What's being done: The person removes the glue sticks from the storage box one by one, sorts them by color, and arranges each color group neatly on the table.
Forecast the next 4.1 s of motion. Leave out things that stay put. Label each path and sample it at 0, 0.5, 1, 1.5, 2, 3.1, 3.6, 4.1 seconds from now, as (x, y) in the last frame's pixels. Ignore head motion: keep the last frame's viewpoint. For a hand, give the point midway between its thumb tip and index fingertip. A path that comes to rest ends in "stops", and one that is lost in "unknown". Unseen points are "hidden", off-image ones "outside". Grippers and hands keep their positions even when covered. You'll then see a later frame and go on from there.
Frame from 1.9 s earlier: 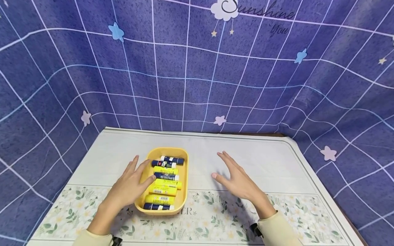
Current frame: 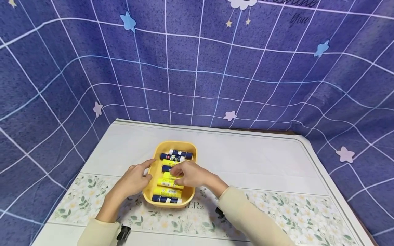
yellow glue stick: (169, 184) (169, 184) (169, 184) (169, 184) (171, 173) (213, 146) (213, 150) (210, 152)
right hand: (168, 179) (163, 185) (161, 183) (161, 180) (164, 169) (209, 142) (209, 146) (206, 148)

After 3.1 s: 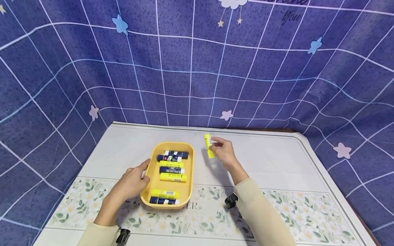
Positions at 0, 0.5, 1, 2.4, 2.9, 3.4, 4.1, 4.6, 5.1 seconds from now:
yellow glue stick: (165, 194) (165, 194) (165, 194) (165, 194) (165, 194) (165, 194) (163, 191) (171, 174) (193, 152)
right hand: (206, 143) (206, 147) (203, 149) (168, 163) (157, 180) (156, 193) (154, 191) (161, 169) (186, 146)

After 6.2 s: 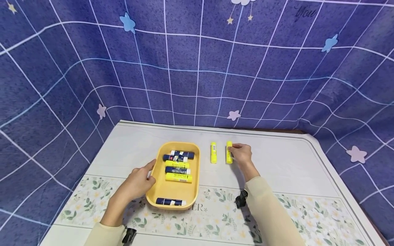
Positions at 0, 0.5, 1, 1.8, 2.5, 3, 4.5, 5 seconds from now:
right hand: (225, 147) (223, 148) (225, 141) (192, 147) (168, 175) (163, 193) (161, 201) (161, 192)

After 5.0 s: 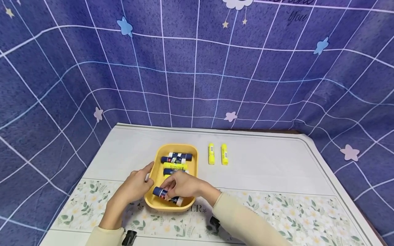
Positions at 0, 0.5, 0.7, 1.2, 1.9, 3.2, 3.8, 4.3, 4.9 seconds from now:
dark blue glue stick: (167, 196) (179, 177) (182, 171) (193, 161) (201, 162) (211, 182) (211, 185) stops
right hand: (159, 194) (172, 172) (176, 166) (188, 156) (199, 156) (208, 176) (209, 178) stops

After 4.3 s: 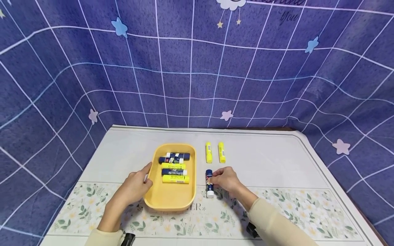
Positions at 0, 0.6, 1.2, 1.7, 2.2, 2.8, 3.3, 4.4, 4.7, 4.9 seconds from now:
yellow glue stick: (175, 180) (175, 180) (175, 180) (175, 180) (175, 180) (175, 180) (174, 181) (166, 183) (171, 170) (178, 160)
right hand: (206, 179) (206, 178) (209, 149) (187, 147) (174, 156) (169, 175) (166, 179) (159, 183) (164, 168) (172, 158)

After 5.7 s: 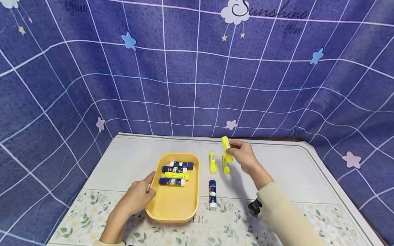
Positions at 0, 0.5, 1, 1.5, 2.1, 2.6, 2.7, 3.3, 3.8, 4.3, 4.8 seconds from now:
yellow glue stick: (227, 149) (242, 156) (241, 160) (239, 162) stops
right hand: (223, 147) (238, 153) (237, 157) (236, 160) (235, 160) (229, 144) (226, 142) (200, 149) (181, 159) (172, 168) (166, 176)

